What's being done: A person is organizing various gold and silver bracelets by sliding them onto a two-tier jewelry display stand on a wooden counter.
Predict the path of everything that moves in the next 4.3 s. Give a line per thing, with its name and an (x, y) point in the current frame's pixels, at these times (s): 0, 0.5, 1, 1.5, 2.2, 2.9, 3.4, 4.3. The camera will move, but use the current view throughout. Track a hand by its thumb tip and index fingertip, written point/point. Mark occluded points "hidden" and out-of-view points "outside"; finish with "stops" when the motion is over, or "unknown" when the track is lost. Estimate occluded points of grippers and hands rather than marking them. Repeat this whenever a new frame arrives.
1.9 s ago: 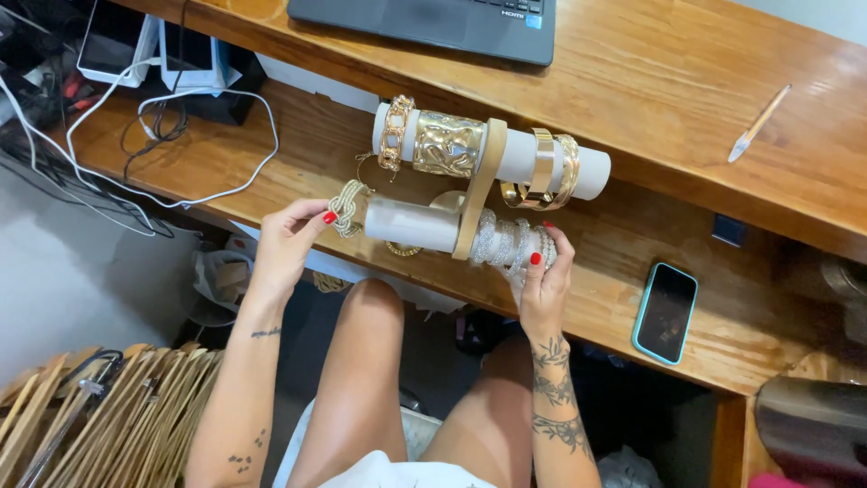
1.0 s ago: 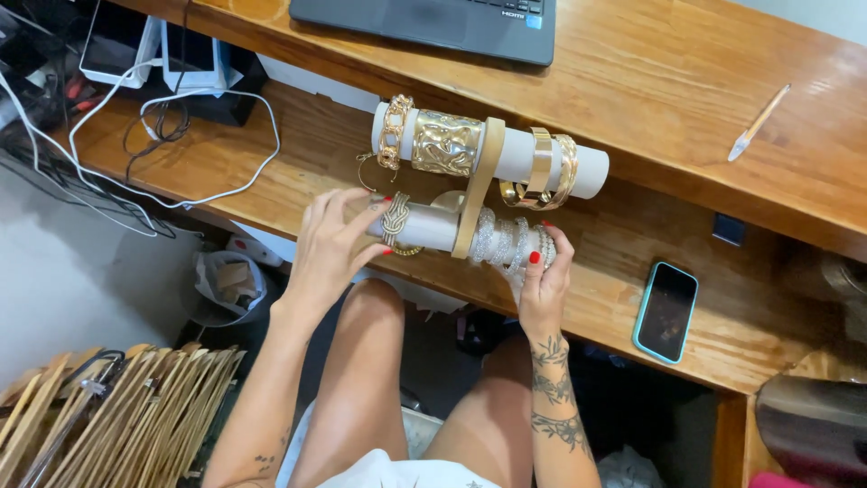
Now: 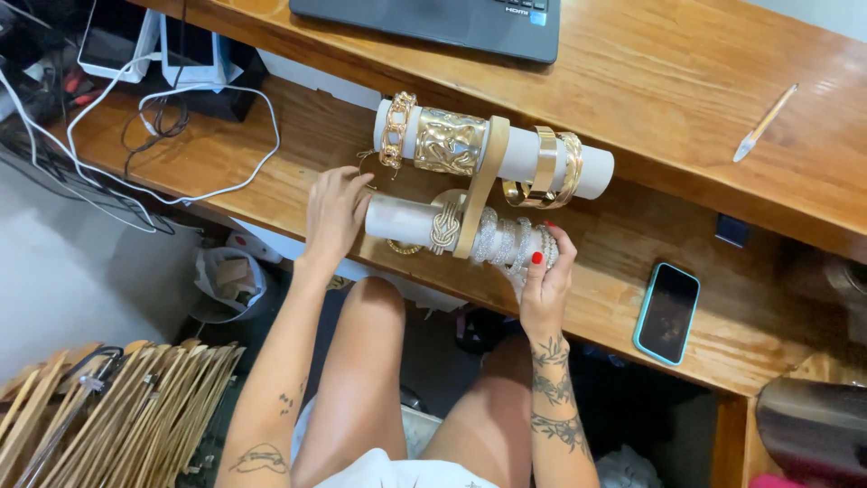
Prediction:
thin gold wire bangle: (378, 169) (376, 170) (343, 208) (383, 214) (418, 220) stops
gold beaded bracelet: (404, 245) (404, 245) (404, 245) (404, 245) (404, 245) (360, 222) (364, 220) (388, 226)
left hand: (368, 198)/(369, 180) (399, 188)/(382, 169) (359, 236)/(340, 178) (383, 241)/(403, 201) (408, 257)/(409, 227) (358, 234)/(359, 232) (363, 217)/(363, 224) (375, 211)/(376, 182)

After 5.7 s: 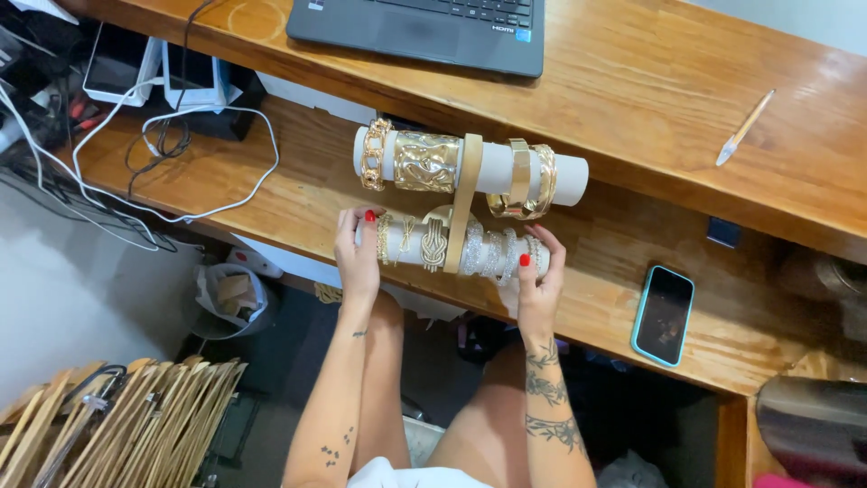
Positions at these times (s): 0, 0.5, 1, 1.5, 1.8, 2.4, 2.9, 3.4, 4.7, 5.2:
silver pearl bracelet: (538, 258) (567, 276) (544, 290) (544, 290) (544, 290) (544, 290) (544, 290) (544, 290) (544, 290) hidden
braided gold bangle: (545, 180) (545, 180) (545, 180) (551, 176) (619, 220) (606, 255) stops
smooth flat gold bangle: (519, 176) (519, 176) (519, 176) (519, 176) (519, 176) (519, 176) (519, 176) (529, 173) (549, 224) (549, 224)
left hand: (371, 211)/(382, 209) (365, 211)/(384, 212) (367, 212)/(383, 213) (366, 213)/(383, 213) (368, 214)/(383, 214) (369, 214)/(386, 214) (366, 216)/(383, 215) (365, 216)/(382, 214) (368, 214)/(383, 213) (396, 246)/(384, 203)
right hand: (526, 254)/(541, 225) (552, 270)/(570, 250) (567, 265)/(575, 252) (527, 215)/(536, 210) (598, 247)/(596, 244) (598, 277)/(590, 274) (540, 231)/(542, 217) (508, 209)/(511, 203) (548, 262)/(546, 253) (549, 266)/(548, 230)

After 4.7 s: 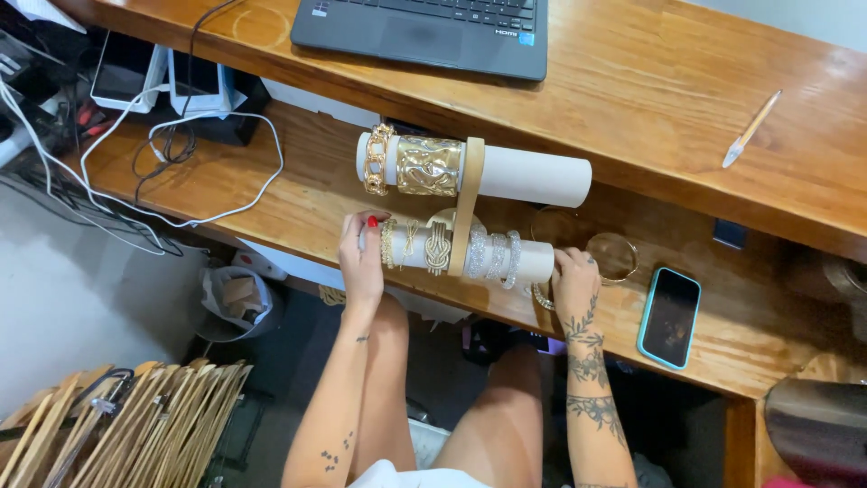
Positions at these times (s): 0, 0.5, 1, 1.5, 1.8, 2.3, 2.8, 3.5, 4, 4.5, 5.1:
gold knot bracelet: (438, 248) (438, 248) (438, 248) (438, 248) (438, 248) (438, 248) (438, 248) (438, 248) (442, 251) (402, 249) (375, 262)
thin gold wire bangle: (412, 239) (412, 239) (412, 239) (412, 239) (412, 239) (413, 240) (375, 234) (366, 231) stops
gold beaded bracelet: (387, 243) (386, 241) (377, 240) (316, 215) (309, 215) stops
left hand: (371, 217)/(387, 216) (400, 248)/(388, 206) (392, 249)/(380, 208) (333, 226)/(318, 199) (328, 222)/(314, 200) (417, 276)/(424, 216) (395, 247)/(393, 211) (344, 205)/(347, 202) (446, 289)/(445, 230) (406, 272)/(406, 223) (392, 277)/(369, 235)
right hand: (553, 264)/(551, 255) (554, 268)/(552, 231) stops

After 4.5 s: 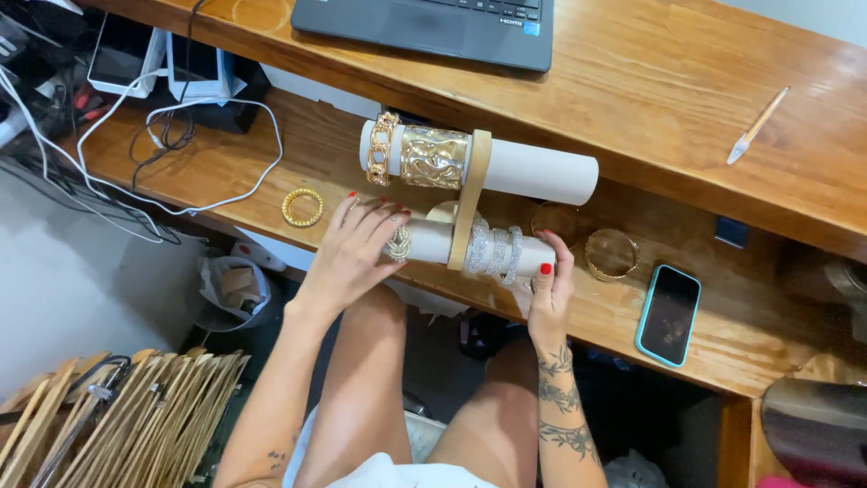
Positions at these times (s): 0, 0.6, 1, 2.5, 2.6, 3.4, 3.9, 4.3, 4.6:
gold knot bracelet: (400, 241) (372, 254) (391, 259) stops
gold chain-link bracelet: (381, 148) (381, 148) (381, 148) (328, 134) (318, 139) (332, 162) stops
wide hammered gold cuff: (433, 157) (433, 157) (433, 157) (433, 157) (433, 157) (433, 157) (433, 157) (395, 152) (295, 131)
left hand: (403, 265)/(404, 216) (389, 269)/(367, 227) (410, 261)/(390, 225) (342, 164)/(337, 108) (338, 163)/(320, 111) (356, 179)/(316, 145) (441, 219)/(429, 111) (397, 184)/(412, 118) (323, 154)/(275, 111)

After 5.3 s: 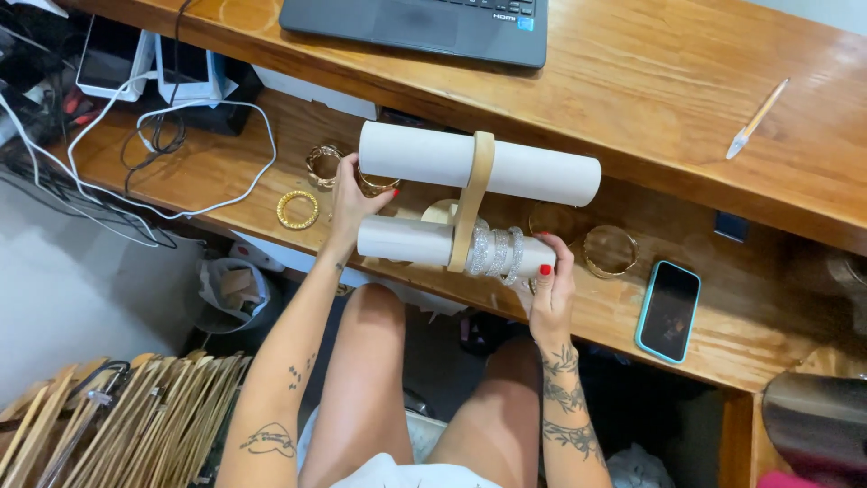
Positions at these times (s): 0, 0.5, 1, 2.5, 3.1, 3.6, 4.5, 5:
silver pearl bracelet: hidden (541, 289) (551, 286) (557, 257) (552, 257) (545, 258) stops
braided gold bangle: (610, 251) (610, 251) (610, 251) (610, 251) (610, 251) (610, 251) (612, 252) (632, 260)
left hand: (397, 192)/(362, 153) (357, 195)/(334, 164) (349, 247)/(344, 227) (404, 247)/(376, 217) (406, 248)/(381, 222) stops
right hand: (542, 265)/(548, 234) (557, 284)/(566, 239) (540, 304)/(551, 294) (556, 271)/(561, 250) (527, 277)/(569, 252) (526, 279)/(562, 254) (591, 277)/(601, 259) (618, 275)/(620, 273)

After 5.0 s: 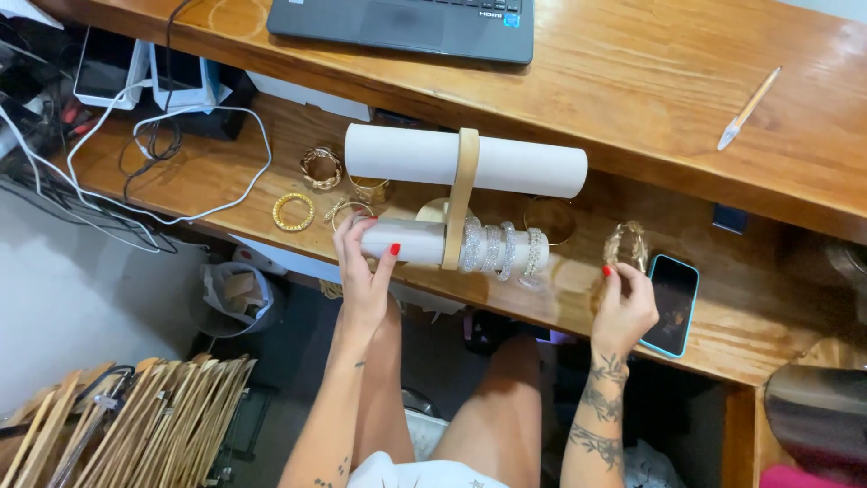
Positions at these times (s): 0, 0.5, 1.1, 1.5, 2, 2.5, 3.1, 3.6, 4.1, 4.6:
braided gold bangle: (626, 252) (584, 174) (516, 171) stops
smooth flat gold bangle: (549, 218) (549, 218) (550, 221) (550, 222) (569, 220) (561, 173) (552, 179) stops
wide hammered gold cuff: (368, 188) (368, 188) (368, 188) (368, 188) (368, 188) (368, 188) (368, 188) (368, 188) (370, 188) (308, 144)
left hand: (398, 246)/(376, 222) (398, 245)/(375, 222) (398, 245)/(377, 223) (400, 246)/(378, 223) (397, 247)/(377, 224) (396, 247)/(375, 223) (397, 246)/(374, 220) (362, 200)/(349, 173) (385, 188)/(365, 165) (303, 124)/(287, 106)
right hand: (612, 267)/(614, 266) (571, 206)/(562, 204) (520, 200)/(514, 196) (551, 230)/(556, 222) (575, 242)/(577, 237) (568, 200)/(560, 198) (563, 232)/(563, 216) (555, 251)/(543, 225) stops

